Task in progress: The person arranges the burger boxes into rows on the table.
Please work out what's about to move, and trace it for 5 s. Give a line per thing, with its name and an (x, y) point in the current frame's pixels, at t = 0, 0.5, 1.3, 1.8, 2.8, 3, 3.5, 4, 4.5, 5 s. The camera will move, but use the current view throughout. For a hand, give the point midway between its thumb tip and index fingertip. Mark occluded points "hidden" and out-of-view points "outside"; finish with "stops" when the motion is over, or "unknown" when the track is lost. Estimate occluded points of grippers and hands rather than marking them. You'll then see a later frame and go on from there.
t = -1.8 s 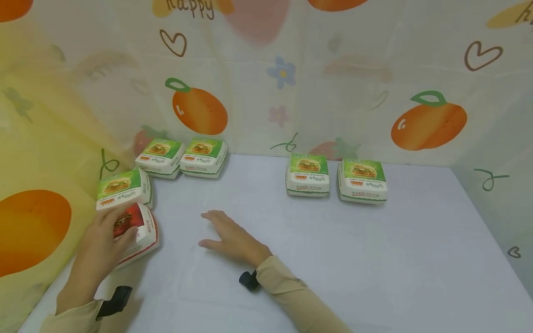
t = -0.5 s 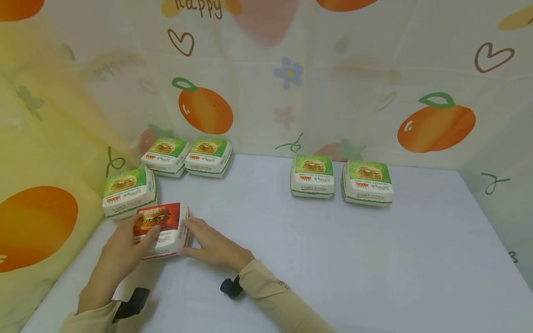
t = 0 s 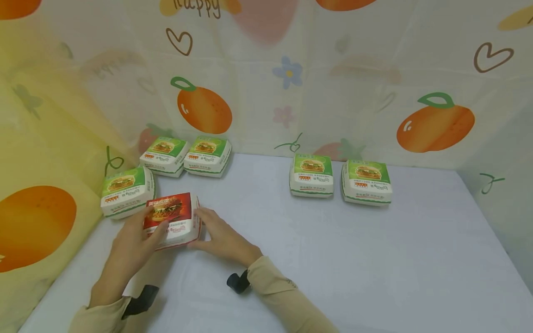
red burger box: (172, 220) (185, 213) (211, 198) (230, 188) (253, 179) (255, 176) (259, 171) stops
left hand: (158, 214) (171, 208) (195, 197) (217, 192) (240, 183) (242, 179) (245, 174) (234, 168) (211, 160) (200, 160)
right hand: (187, 226) (203, 217) (228, 203) (244, 194) (265, 187) (266, 187) (266, 185) (267, 185) (257, 188) (222, 190)

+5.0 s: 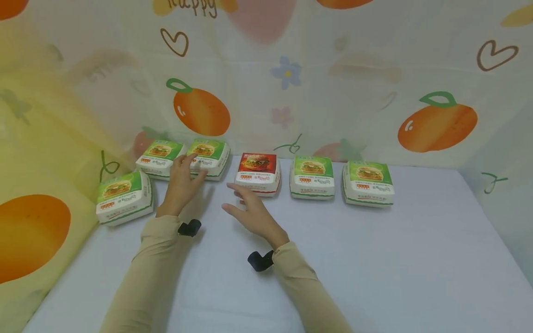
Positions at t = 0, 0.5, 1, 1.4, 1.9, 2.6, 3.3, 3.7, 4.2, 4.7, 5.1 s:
green burger box: (207, 158) (207, 158) (207, 158) (204, 161) (200, 170) (197, 176) (194, 184) (193, 190) (201, 199) (217, 205) (238, 211)
left hand: (198, 163) (192, 160) (191, 161) (189, 161) (183, 168) (180, 174) (177, 183) (177, 190) (184, 200) (200, 206) (219, 213)
right hand: (221, 194) (203, 181) (206, 176) (204, 175) (202, 183) (204, 187) (205, 194) (207, 196) (217, 201) (233, 208) (252, 214)

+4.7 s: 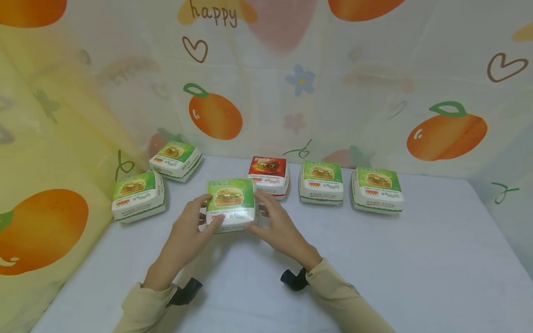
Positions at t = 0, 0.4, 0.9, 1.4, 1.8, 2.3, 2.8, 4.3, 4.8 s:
green burger box: (231, 204) (250, 210) (273, 215) (291, 222) (304, 227) (321, 231) (344, 235) (387, 243) (391, 242)
left hand: (213, 206) (231, 212) (253, 219) (270, 225) (283, 231) (299, 236) (321, 237) (362, 248) (365, 247)
right hand: (244, 208) (262, 215) (286, 221) (303, 228) (317, 234) (334, 238) (356, 234) (402, 242) (403, 240)

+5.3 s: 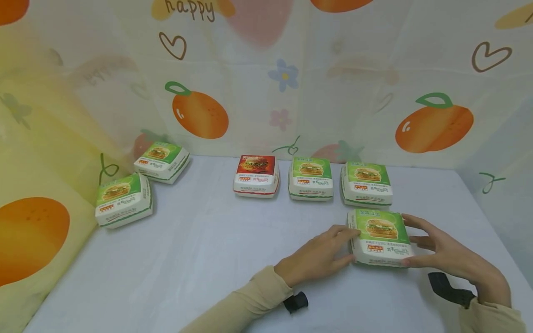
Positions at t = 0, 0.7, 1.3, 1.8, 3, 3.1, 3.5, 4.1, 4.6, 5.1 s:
left hand: (351, 244) (324, 236) (298, 230) (275, 216) (216, 206) (210, 205) (193, 201) (161, 196) (137, 192) (120, 190)
right hand: (394, 235) (395, 230) (362, 228) (331, 226) (250, 215) (245, 214) (228, 212) (206, 208) (194, 210) (189, 212)

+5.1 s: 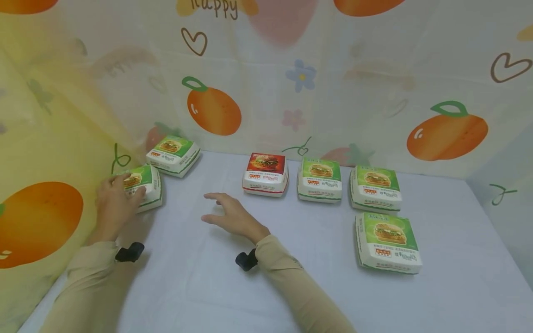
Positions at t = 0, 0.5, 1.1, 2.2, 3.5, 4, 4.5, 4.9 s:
green burger box: (137, 189) (143, 189) (152, 198) (173, 204) (210, 208) (232, 214) (255, 219) (271, 221)
left hand: (133, 180) (132, 183) (145, 193) (161, 199) (195, 208) (217, 214) (239, 219) (254, 221)
right hand: (199, 206) (189, 207) (180, 213) (189, 209) (224, 213) (245, 218) (268, 222) (282, 222)

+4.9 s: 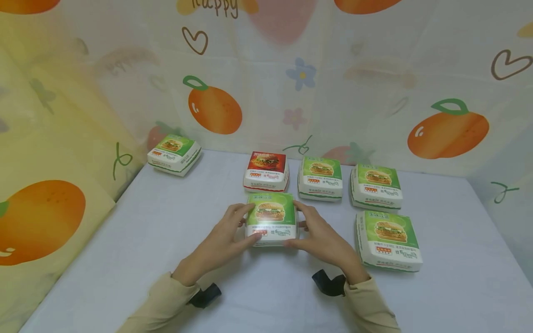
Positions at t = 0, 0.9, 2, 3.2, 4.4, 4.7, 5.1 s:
green burger box: (272, 219) (304, 225) (320, 225) stops
left hand: (255, 220) (287, 223) (304, 221) (260, 206) (196, 175) (183, 168) (172, 158)
right hand: (283, 221) (315, 225) (331, 226) (301, 205) (223, 192) (215, 189) (211, 186)

